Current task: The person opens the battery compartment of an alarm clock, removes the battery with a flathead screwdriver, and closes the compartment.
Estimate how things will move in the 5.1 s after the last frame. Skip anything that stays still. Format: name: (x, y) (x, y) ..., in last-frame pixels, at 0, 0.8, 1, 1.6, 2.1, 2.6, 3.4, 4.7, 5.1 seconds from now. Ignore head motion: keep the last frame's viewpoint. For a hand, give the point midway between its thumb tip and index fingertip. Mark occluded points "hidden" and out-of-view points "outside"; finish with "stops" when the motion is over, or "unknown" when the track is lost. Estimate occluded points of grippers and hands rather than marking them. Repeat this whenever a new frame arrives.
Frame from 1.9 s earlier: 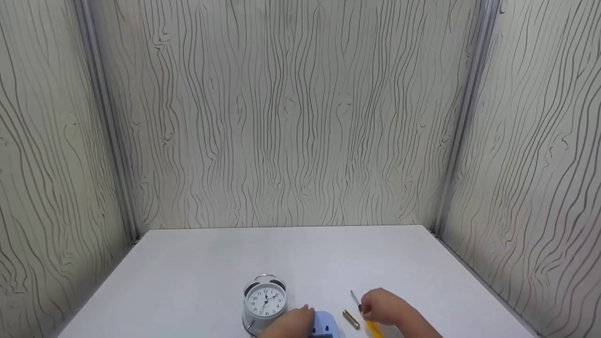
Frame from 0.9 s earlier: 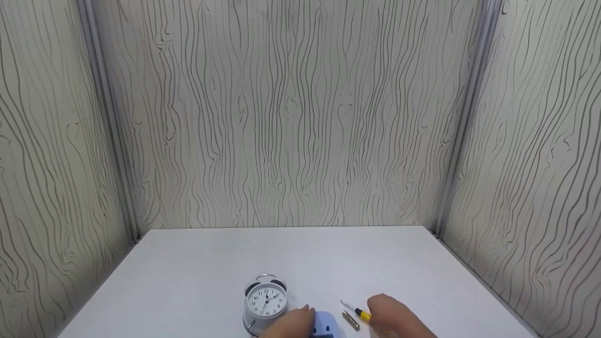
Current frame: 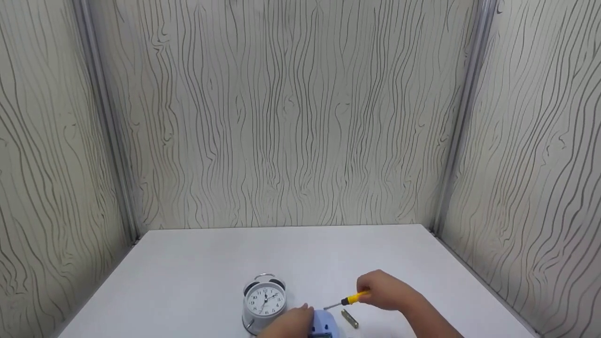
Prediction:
yellow-handled flathead screwdriver: (355, 299) (347, 304) (345, 307) (340, 309) (341, 308) (355, 312) (365, 326) (366, 323) (363, 312)
right hand: (364, 307) (353, 310) (351, 311) (343, 315) (344, 314) (361, 317) (376, 336) (375, 332) (371, 322)

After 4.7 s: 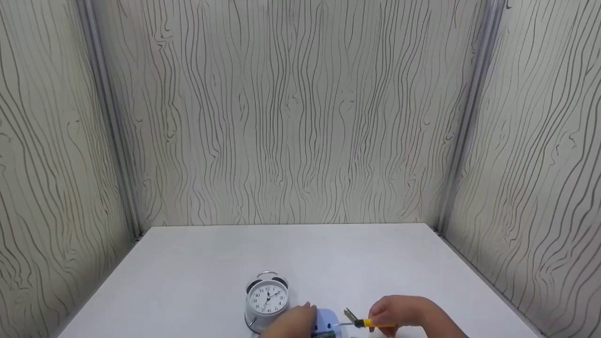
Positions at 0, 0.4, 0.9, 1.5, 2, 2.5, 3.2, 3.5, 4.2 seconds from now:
yellow-handled flathead screwdriver: (369, 323) (366, 312) (369, 283) (372, 298) (369, 312) (371, 317) (374, 324) stops
right hand: (378, 332) (374, 321) (377, 297) (382, 311) (384, 326) unknown

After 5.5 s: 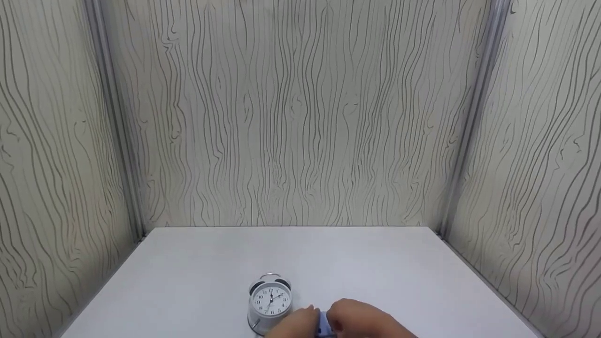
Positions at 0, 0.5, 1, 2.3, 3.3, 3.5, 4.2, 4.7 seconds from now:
dark AA battery: hidden hidden (330, 334) (359, 308) (355, 313) stops

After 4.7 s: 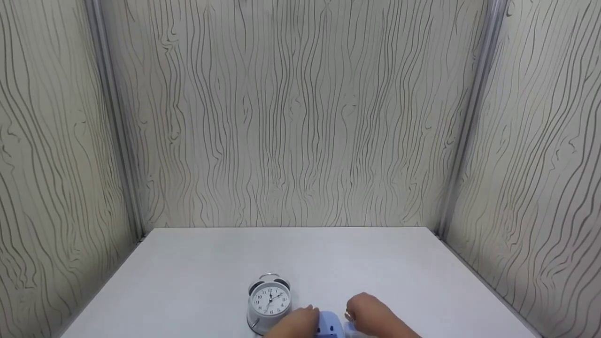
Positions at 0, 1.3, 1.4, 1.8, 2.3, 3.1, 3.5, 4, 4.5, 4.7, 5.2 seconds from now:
right hand: (361, 331) outside outside outside outside outside outside outside outside unknown

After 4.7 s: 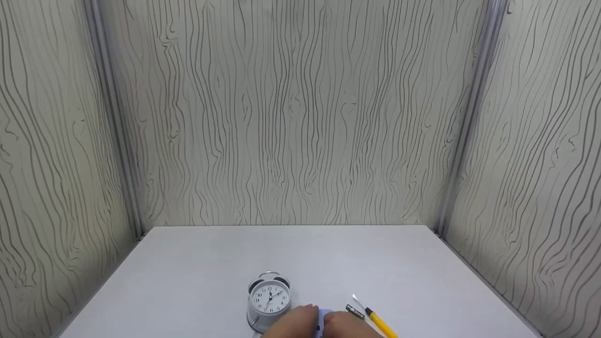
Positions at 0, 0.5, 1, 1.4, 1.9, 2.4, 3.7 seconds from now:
light blue alarm clock: (321, 323) (321, 323) (329, 321) (329, 311) (332, 288) (335, 284) hidden
light blue battery cover: hidden hidden (326, 334) (327, 326) (334, 303) (330, 300) hidden
left hand: (330, 331) (325, 334) (329, 334) (331, 321) (333, 296) (338, 293) unknown

